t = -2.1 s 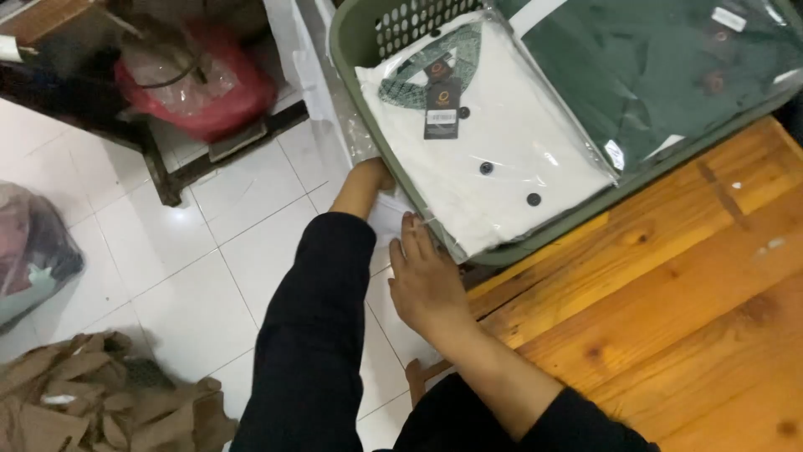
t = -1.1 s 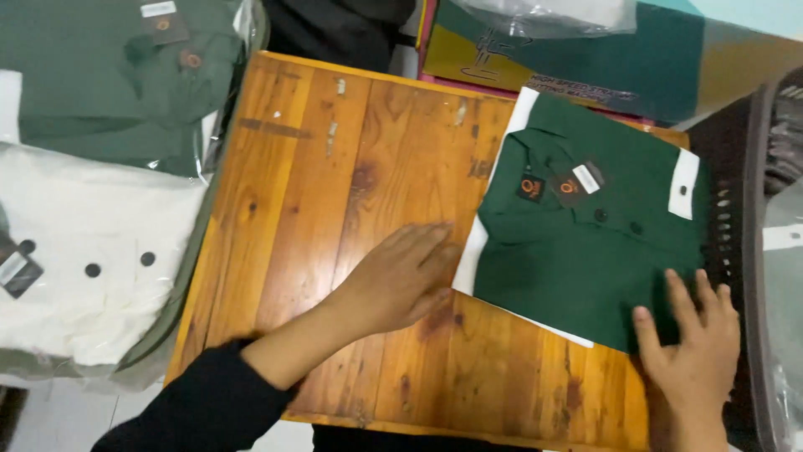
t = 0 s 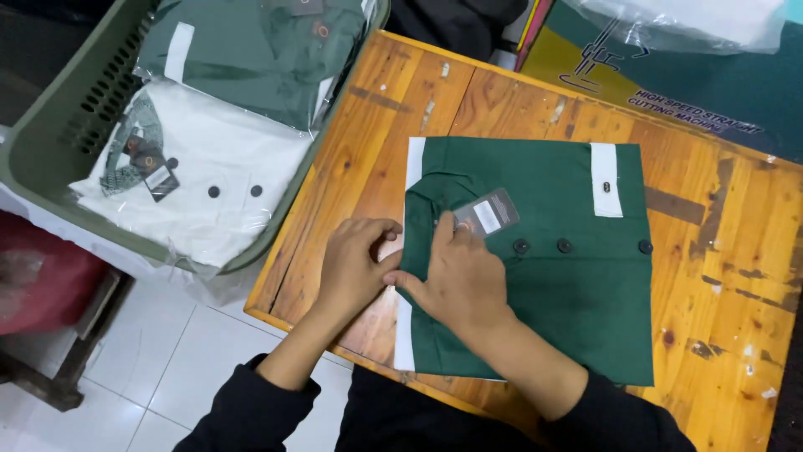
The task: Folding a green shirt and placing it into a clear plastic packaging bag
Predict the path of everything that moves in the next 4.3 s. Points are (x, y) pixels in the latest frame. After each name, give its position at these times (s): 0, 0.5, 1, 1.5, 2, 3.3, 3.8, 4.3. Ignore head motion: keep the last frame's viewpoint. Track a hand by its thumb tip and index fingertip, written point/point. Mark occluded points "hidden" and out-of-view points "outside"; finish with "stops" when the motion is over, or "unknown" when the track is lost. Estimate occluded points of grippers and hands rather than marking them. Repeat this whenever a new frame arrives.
green and white buttoned shirt: (527, 257) (507, 250) (486, 228) (406, 200) (398, 201) (435, 220) (475, 232) (498, 231)
left hand: (405, 255)/(402, 234) (423, 238)/(406, 215) (284, 148)/(274, 136) (206, 133)/(190, 102) (389, 236)/(372, 206) (366, 200)/(367, 152) (374, 197)/(359, 164) (49, 115)/(47, 95)
right hand: (383, 282)/(449, 223) (521, 257)/(519, 229) (800, 300)/outside (642, 308)/(712, 275) (669, 323)/(683, 290) (580, 259)/(584, 206) (652, 269)/(652, 214) (704, 284)/(727, 243)

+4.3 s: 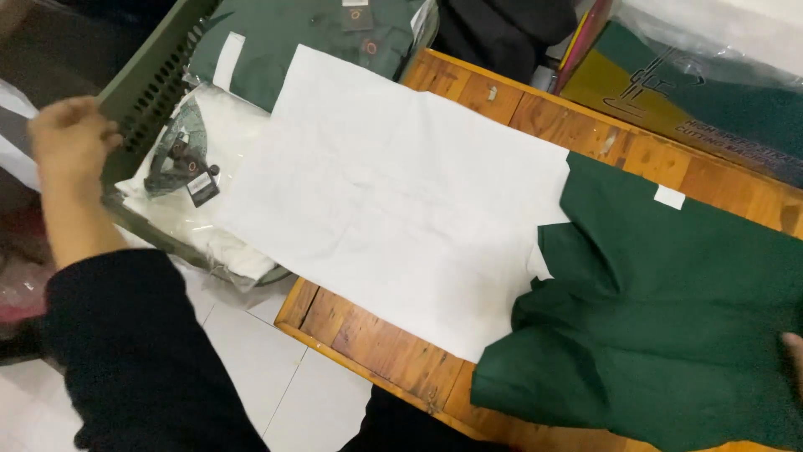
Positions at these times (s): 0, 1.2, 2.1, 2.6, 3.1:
green and white buttoned shirt: (527, 257) (522, 288) (526, 296) (523, 304) (523, 308)
left hand: (99, 120)/(98, 101) (293, 379)/(316, 349) (355, 188)/(364, 183) (319, 181)/(337, 189) (340, 269)/(373, 212)
right hand: (751, 335)/(780, 293) outside (714, 283)/(695, 267) (704, 349)/(678, 323) (681, 420)/(680, 366)

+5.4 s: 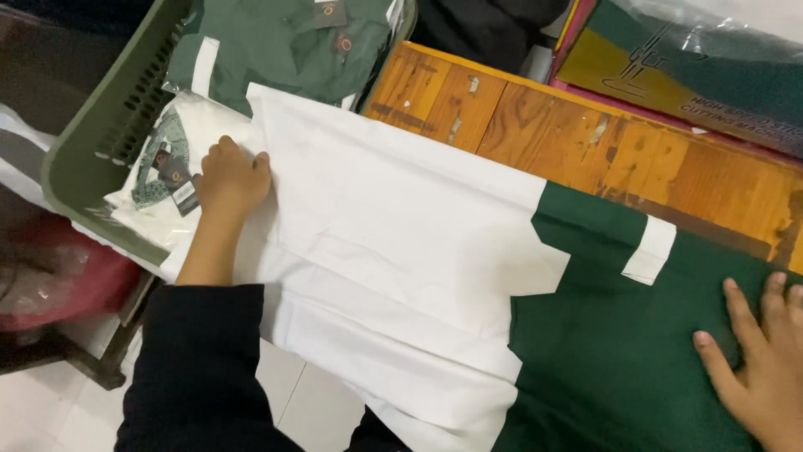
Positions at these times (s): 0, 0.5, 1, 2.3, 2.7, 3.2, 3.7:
green and white buttoned shirt: (502, 295) (497, 299) (498, 293) (500, 309) (502, 309) (526, 313) (523, 322)
left hand: (261, 154)/(229, 146) (194, 166)/(196, 181) (191, 191)/(189, 158) (442, 239)/(434, 211) (559, 321)/(554, 302) (626, 340)/(655, 278) (511, 316)/(542, 268)

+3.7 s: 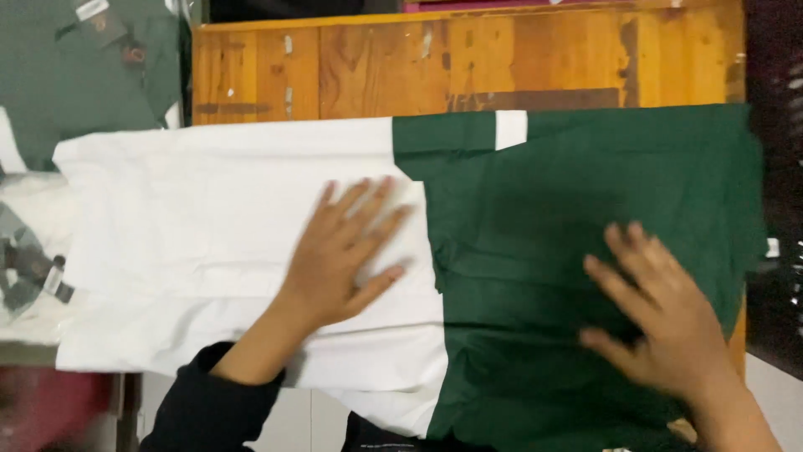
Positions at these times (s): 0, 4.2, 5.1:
green and white buttoned shirt: (414, 264) (433, 218) (428, 226)
left hand: (395, 264)/(399, 206) (292, 294)/(261, 240) (266, 272)/(250, 223)
right hand: (582, 338)/(587, 263) (595, 286)/(625, 238) (631, 247)/(660, 196)

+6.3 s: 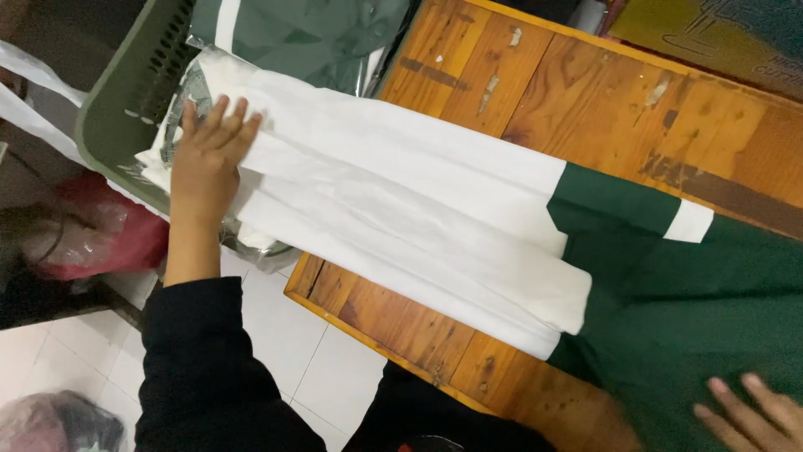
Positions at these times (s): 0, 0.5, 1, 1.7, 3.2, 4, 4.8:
green and white buttoned shirt: (527, 251) (530, 262) (528, 254) (554, 253) (540, 272) (631, 326) (625, 313)
left hand: (234, 157)/(256, 116) (341, 205)/(341, 150) (579, 341)/(592, 324) (607, 318)/(626, 246) (299, 154)/(266, 157) (542, 351)/(575, 269) (448, 213)/(453, 160)
right hand: outside/(690, 410) (676, 448)/(668, 387) (735, 358)/(786, 327) outside (727, 371)/(764, 312) (683, 378)/(740, 323) (473, 350)/(462, 303)

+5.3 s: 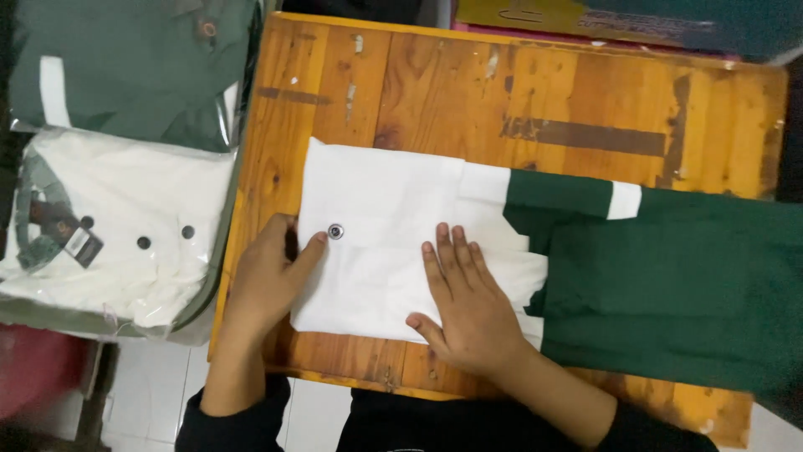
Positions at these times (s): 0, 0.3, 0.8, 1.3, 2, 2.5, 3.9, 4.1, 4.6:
green and white buttoned shirt: (540, 264) (486, 261) (566, 262) (590, 267) (554, 250) (565, 258) (573, 264) (549, 263) (550, 265)
left hand: (320, 236)/(306, 247) (236, 239)/(214, 212) (610, 364)/(622, 257) (534, 255)/(511, 186) (436, 310)/(393, 246) (414, 327)/(448, 270) (641, 182)/(641, 179) (605, 167)/(581, 168) (576, 159)/(545, 150)
right hand: (407, 316)/(425, 245) (360, 352)/(370, 265) (601, 296)/(578, 243) (697, 289)/(696, 260) (636, 267)/(628, 209) (670, 288)/(673, 253) (698, 275)/(713, 245) (687, 263)/(696, 236) (684, 264)/(697, 242)

